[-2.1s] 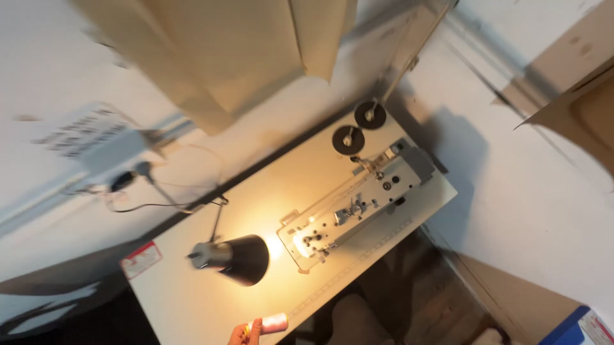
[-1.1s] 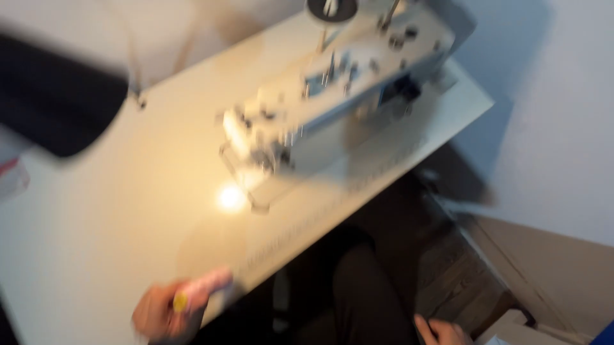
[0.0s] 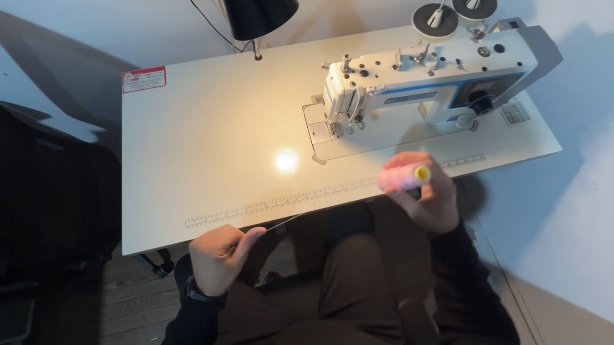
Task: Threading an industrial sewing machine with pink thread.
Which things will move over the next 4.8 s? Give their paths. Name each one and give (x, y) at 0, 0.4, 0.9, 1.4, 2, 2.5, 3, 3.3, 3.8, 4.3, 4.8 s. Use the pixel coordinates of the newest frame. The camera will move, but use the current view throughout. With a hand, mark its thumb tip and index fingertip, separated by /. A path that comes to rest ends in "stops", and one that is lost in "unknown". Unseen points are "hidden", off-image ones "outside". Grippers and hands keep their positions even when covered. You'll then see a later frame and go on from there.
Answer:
pink thread spool: (404, 177) (466, 50) outside (438, 16) outside stops
strand of pink thread: (286, 221) (366, 122) hidden hidden (390, 131) (372, 142) (396, 128) (395, 129) (446, 95) outside outside
left hand: (263, 233)/(239, 251) (199, 210)/(198, 235) (262, 188)/(260, 210) (291, 189)/(293, 210) (328, 174)/(324, 192) (346, 178)/(340, 194) (379, 144)/(369, 150) (395, 139)/(386, 141) (451, 94)/(470, 68) outside outside
right hand: (387, 188)/(396, 167) (456, 65)/(473, 29) outside (449, 15)/outside (453, 86)/(456, 85) (392, 112)/(392, 108) (420, 102)/(418, 103) (393, 112)/(390, 111) (448, 109)/(443, 112) outside outside

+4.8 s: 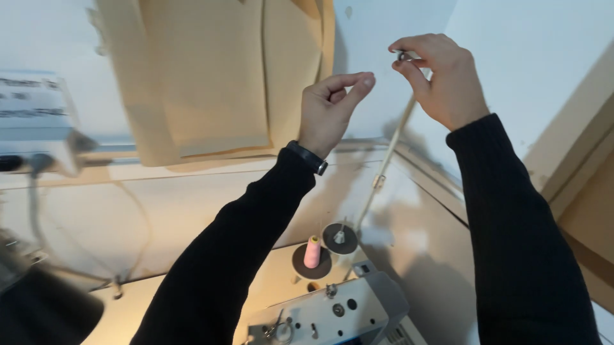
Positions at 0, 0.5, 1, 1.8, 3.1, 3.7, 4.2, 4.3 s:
strand of pink thread: (378, 172) (398, 64) (406, 67) (410, 74) hidden hidden (425, 73) (426, 74)
left hand: (367, 81)/(369, 75) (393, 69)/(396, 72) (404, 72)/(400, 74) (407, 75)/(405, 77) (349, 296)/(339, 278) (398, 98)/(401, 87) (419, 77)/(422, 68) (420, 77)/(424, 69)
right hand: (397, 61)/(395, 47) (412, 73)/(410, 60) (415, 81)/(414, 62) (416, 82)/(415, 62) (422, 84)/(422, 51) (426, 88)/(429, 61) (422, 91)/(426, 55) (422, 91)/(425, 56)

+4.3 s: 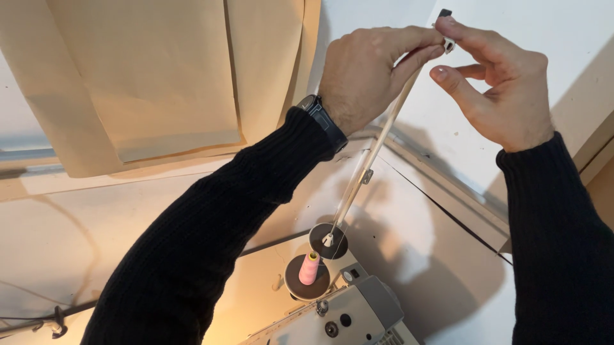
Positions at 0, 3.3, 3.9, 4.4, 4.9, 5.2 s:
strand of pink thread: (442, 48) hidden outside outside outside outside
left hand: (435, 52)/(438, 42) outside unknown
right hand: (436, 71)/(443, 23) outside outside outside outside outside

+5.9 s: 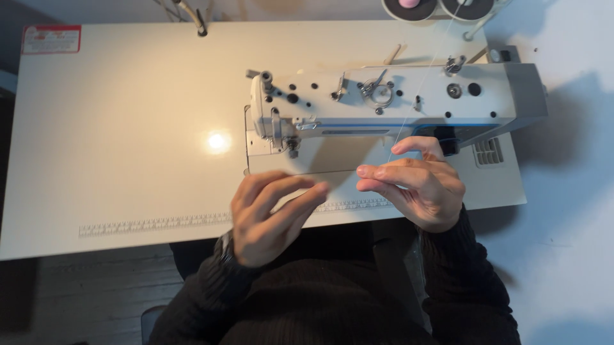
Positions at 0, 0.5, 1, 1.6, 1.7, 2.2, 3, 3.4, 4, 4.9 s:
strand of pink thread: (395, 144) (350, 175) (332, 63) (327, 57) (326, 57) (327, 58) (326, 46) (293, 47) (340, 79) (398, 117)
left hand: (314, 197)/(319, 183) (345, 181)/(344, 171) (298, 62)/(291, 47) (314, 62)/(307, 63) (314, 63)/(307, 65) (317, 64)/(317, 54) (306, 35)/(299, 37) (251, 30)/(248, 30) (294, 89)/(286, 83) (376, 122)/(392, 110)
right hand: (361, 186)/(384, 172) (363, 185)/(358, 173) (340, 59)/(338, 52) (337, 60)/(336, 56) (336, 60)/(335, 55) (332, 64)/(333, 59) (408, 0)/(382, 12) (420, 194)/(432, 198) (441, 229)/(435, 228) (391, 136)/(394, 110)

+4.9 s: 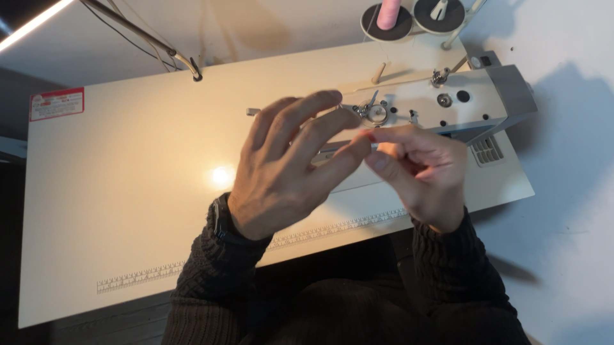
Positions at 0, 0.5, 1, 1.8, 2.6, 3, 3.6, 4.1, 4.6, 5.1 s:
strand of pink thread: (372, 146) (342, 108) (333, 112) (333, 119) (331, 117) (286, 114) (230, 135) (229, 139) (210, 298) (276, 289)
left hand: (353, 153)/(364, 142) (322, 105)/(321, 92) (317, 116)/(315, 101) (323, 123)/(321, 114) (320, 121)/(317, 117) (255, 121)/(248, 119) (202, 135)/(191, 142) (202, 137)/(188, 145) (172, 291)/(153, 293) outside
right hand: (371, 161)/(370, 139) (350, 109)/(352, 102) (341, 118)/(343, 109) (340, 121)/(344, 111) (338, 124)/(341, 113) (369, 113)/(366, 100) (368, 113)/(368, 99) (370, 111)/(372, 107) (373, 149)/(385, 142) (340, 340)/(312, 281)

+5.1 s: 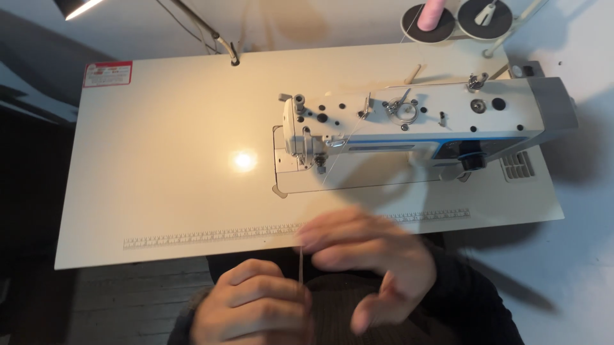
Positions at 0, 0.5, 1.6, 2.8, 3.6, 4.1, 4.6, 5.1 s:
strand of pink thread: (301, 264) (330, 191) (320, 150) (330, 155) (222, 256) (248, 278) (228, 279) (210, 274)
left hand: (296, 327)/(300, 323) (314, 203)/(310, 197) (317, 179)/(306, 172) (322, 162)/(317, 162) (215, 263)/(207, 264) outside outside (167, 312)/(157, 309)
right hand: (368, 316)/(350, 255) (341, 204)/(336, 200) (334, 141)/(336, 138) (335, 150)/(344, 145) (352, 193)/(353, 173) (356, 183)/(361, 173) (336, 139)/(326, 124) (348, 166)/(341, 149)

